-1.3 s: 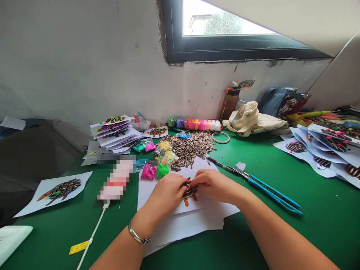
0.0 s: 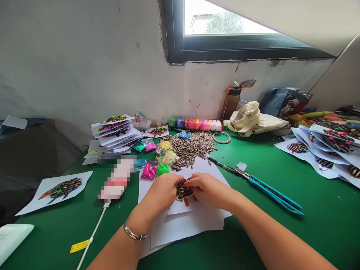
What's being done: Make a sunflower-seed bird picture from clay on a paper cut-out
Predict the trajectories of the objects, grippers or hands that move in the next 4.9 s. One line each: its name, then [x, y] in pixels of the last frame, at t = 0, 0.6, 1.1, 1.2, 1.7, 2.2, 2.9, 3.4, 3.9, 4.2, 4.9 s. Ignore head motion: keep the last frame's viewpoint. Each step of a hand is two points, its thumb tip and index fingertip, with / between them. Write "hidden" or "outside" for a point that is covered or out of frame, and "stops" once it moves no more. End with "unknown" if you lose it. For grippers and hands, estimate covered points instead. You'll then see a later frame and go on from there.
paper cut-out with sunflower-seed and clay picture: [185, 192] [185, 192] [186, 192] [186, 192] [186, 192] [184, 194] [186, 193] [192, 173] [185, 169] [177, 164] [183, 154]
left hand: [178, 185]/[185, 193] [178, 186]/[186, 194] [179, 185]/[191, 195] [179, 184]/[189, 192] [168, 179]/[177, 174] [166, 176]/[173, 171] [167, 173]/[172, 170] [169, 164]/[165, 156] [174, 163]/[171, 167] [166, 157]/[159, 167] [173, 164]/[169, 166]
right hand: [196, 190]/[186, 200] [197, 191]/[186, 201] [199, 179]/[188, 181] [201, 177]/[191, 178] [201, 176]/[195, 177] [199, 176]/[197, 179] [202, 175]/[201, 179] [203, 157]/[205, 159] [201, 152]/[199, 157] [193, 166]/[190, 161] [200, 155]/[198, 153]

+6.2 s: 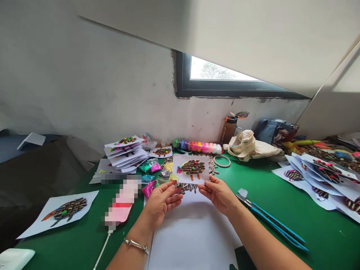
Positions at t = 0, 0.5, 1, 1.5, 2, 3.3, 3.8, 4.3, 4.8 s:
paper cut-out with sunflower-seed and clay picture: [191, 169] [170, 148] [167, 151] stops
blank white paper cut-out: [181, 248] [181, 248] [181, 248] [181, 248] [181, 248] [197, 244] [197, 229] [198, 228] [199, 222]
left hand: [175, 185]/[175, 182] [178, 187]/[179, 189] [185, 190]/[184, 194] [188, 194]/[187, 197] [178, 186]/[178, 188] [181, 190]/[182, 189] [188, 201]/[194, 200] [197, 215]/[196, 213] [195, 214]/[197, 209]
right hand: [202, 181]/[203, 177] [177, 149]/[176, 150] [183, 157]/[184, 157] [183, 179]/[181, 179] [201, 217]/[196, 213] [205, 207]/[198, 207] [198, 193]/[195, 196] [201, 198]/[195, 194] [206, 204]/[204, 208]

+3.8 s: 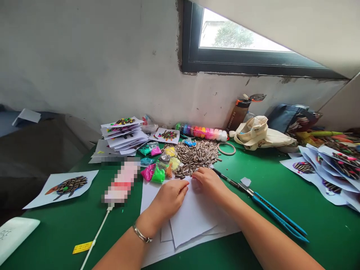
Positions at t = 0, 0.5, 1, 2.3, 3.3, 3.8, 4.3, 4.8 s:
blank white paper cut-out: [194, 215] [196, 215] [198, 209] [204, 206] [206, 201] stops
black pen: [226, 178] [226, 178] [226, 178] [226, 178] [220, 175] [223, 164] [201, 177] [216, 173]
left hand: [187, 187]/[192, 186] [195, 201]/[193, 199] [193, 200]/[195, 195] [195, 203]/[193, 187] [195, 206]/[197, 190] [200, 212]/[204, 194] [200, 213]/[207, 197] [205, 223]/[208, 198]
right hand: [197, 179]/[194, 181] [200, 184]/[194, 180] [205, 190]/[202, 194] [204, 180]/[201, 183] [225, 178]/[223, 179] [221, 165]/[219, 163] [201, 181]/[198, 182] [206, 169]/[203, 168]

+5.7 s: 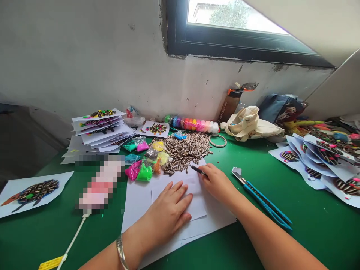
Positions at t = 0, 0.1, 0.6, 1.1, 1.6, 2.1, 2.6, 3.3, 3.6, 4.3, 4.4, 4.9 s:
black pen: [200, 172] [199, 172] [199, 174] [192, 173] [195, 176] [206, 174] [200, 181] [192, 183] [189, 183] [194, 178] stops
right hand: [202, 174]/[197, 172] [203, 175]/[197, 173] [201, 177]/[196, 176] [198, 175]/[194, 177] [191, 170]/[184, 167] [208, 165]/[198, 159] [192, 177]/[188, 173] [190, 183]/[184, 180] [186, 184]/[185, 186] [194, 177]/[189, 178] [194, 177]/[189, 177] [197, 175]/[189, 175]

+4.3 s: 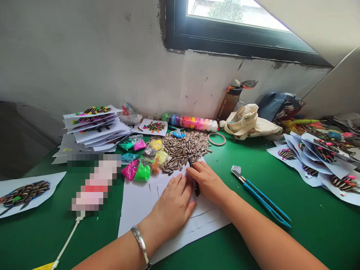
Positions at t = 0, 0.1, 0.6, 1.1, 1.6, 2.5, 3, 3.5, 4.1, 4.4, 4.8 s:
blank white paper cut-out: [196, 205] [196, 205] [190, 199] [189, 201] [183, 196] [181, 202] stops
black pen: [193, 177] [194, 177] [194, 175] [194, 178] [191, 180] [200, 178] [196, 182] stops
left hand: [193, 203]/[194, 184] [191, 202]/[192, 184] [186, 201]/[185, 184] [185, 200]/[183, 183] [178, 199]/[177, 186] [172, 197]/[172, 191] [170, 196]/[174, 188] stops
right hand: [193, 176]/[188, 177] [194, 176]/[188, 176] [196, 174]/[188, 175] [192, 176]/[185, 172] [191, 177]/[185, 177] [189, 178]/[187, 180] [186, 185]/[184, 187] stops

